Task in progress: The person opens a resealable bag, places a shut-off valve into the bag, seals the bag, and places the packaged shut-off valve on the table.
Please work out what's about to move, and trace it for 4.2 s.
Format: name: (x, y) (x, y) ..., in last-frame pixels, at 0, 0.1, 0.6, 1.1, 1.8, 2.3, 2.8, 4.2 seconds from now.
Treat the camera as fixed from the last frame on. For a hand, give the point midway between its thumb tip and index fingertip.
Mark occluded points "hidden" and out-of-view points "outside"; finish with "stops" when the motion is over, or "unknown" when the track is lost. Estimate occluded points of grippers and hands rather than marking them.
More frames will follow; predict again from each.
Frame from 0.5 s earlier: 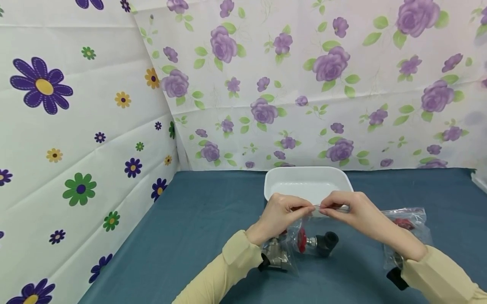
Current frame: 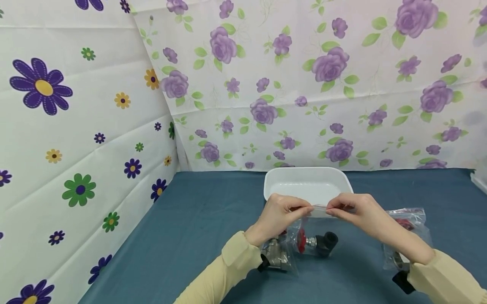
left hand: (308, 209) (308, 209) (307, 210) (308, 211) (305, 210) (304, 210) (303, 210) (305, 198)
right hand: (324, 210) (324, 210) (324, 211) (324, 210) (330, 212) (334, 211) (337, 211) (325, 205)

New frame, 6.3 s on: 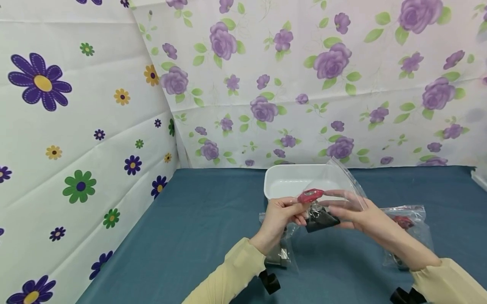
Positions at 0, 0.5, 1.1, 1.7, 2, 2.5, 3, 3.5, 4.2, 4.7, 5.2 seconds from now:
clear zip bag with black valve with red handwheel: (324, 203) (326, 203) (327, 198) (330, 191) (330, 191) (325, 189) (326, 192) (324, 195) (321, 204) (326, 208) (331, 205)
left hand: (303, 204) (306, 203) (308, 207) (304, 205) (303, 204) (308, 207) (306, 203) (295, 196) (302, 204) (306, 207) (298, 211)
right hand: (325, 196) (326, 201) (329, 201) (325, 201) (325, 199) (318, 198) (321, 198) (320, 200) (314, 204) (314, 207) (321, 199)

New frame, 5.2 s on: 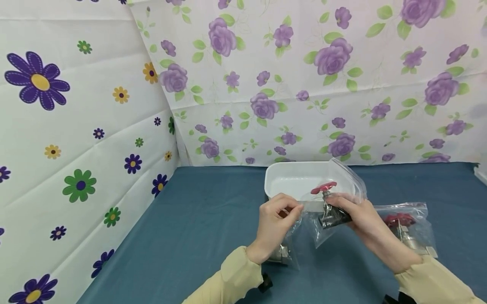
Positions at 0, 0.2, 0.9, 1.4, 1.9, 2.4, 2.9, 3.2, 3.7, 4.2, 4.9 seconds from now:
clear zip bag with black valve with red handwheel: (332, 203) (329, 203) (322, 193) (322, 189) (320, 191) (319, 191) (316, 191) (313, 192) (319, 203) (328, 210) (335, 216)
left hand: (298, 209) (304, 215) (307, 213) (304, 206) (305, 202) (313, 205) (303, 195) (298, 195) (307, 205) (315, 213) (318, 221)
right hand: (321, 197) (319, 195) (325, 203) (322, 201) (319, 206) (320, 204) (320, 203) (335, 192) (335, 185) (335, 177) (336, 173)

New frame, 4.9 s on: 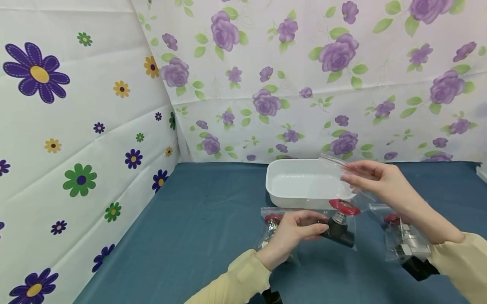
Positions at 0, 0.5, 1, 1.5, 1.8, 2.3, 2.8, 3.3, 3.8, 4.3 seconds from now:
clear zip bag with black valve with red handwheel: (338, 215) (335, 218) (339, 234) (342, 243) (343, 245) stops
left hand: (320, 220) (322, 225) (328, 247) (333, 257) (329, 256) (326, 260) (316, 254) (325, 235) (342, 249) (342, 251)
right hand: (340, 171) (338, 192) (335, 207) (339, 217) (340, 220) (344, 220) (350, 206) (376, 200) (382, 217) (384, 222)

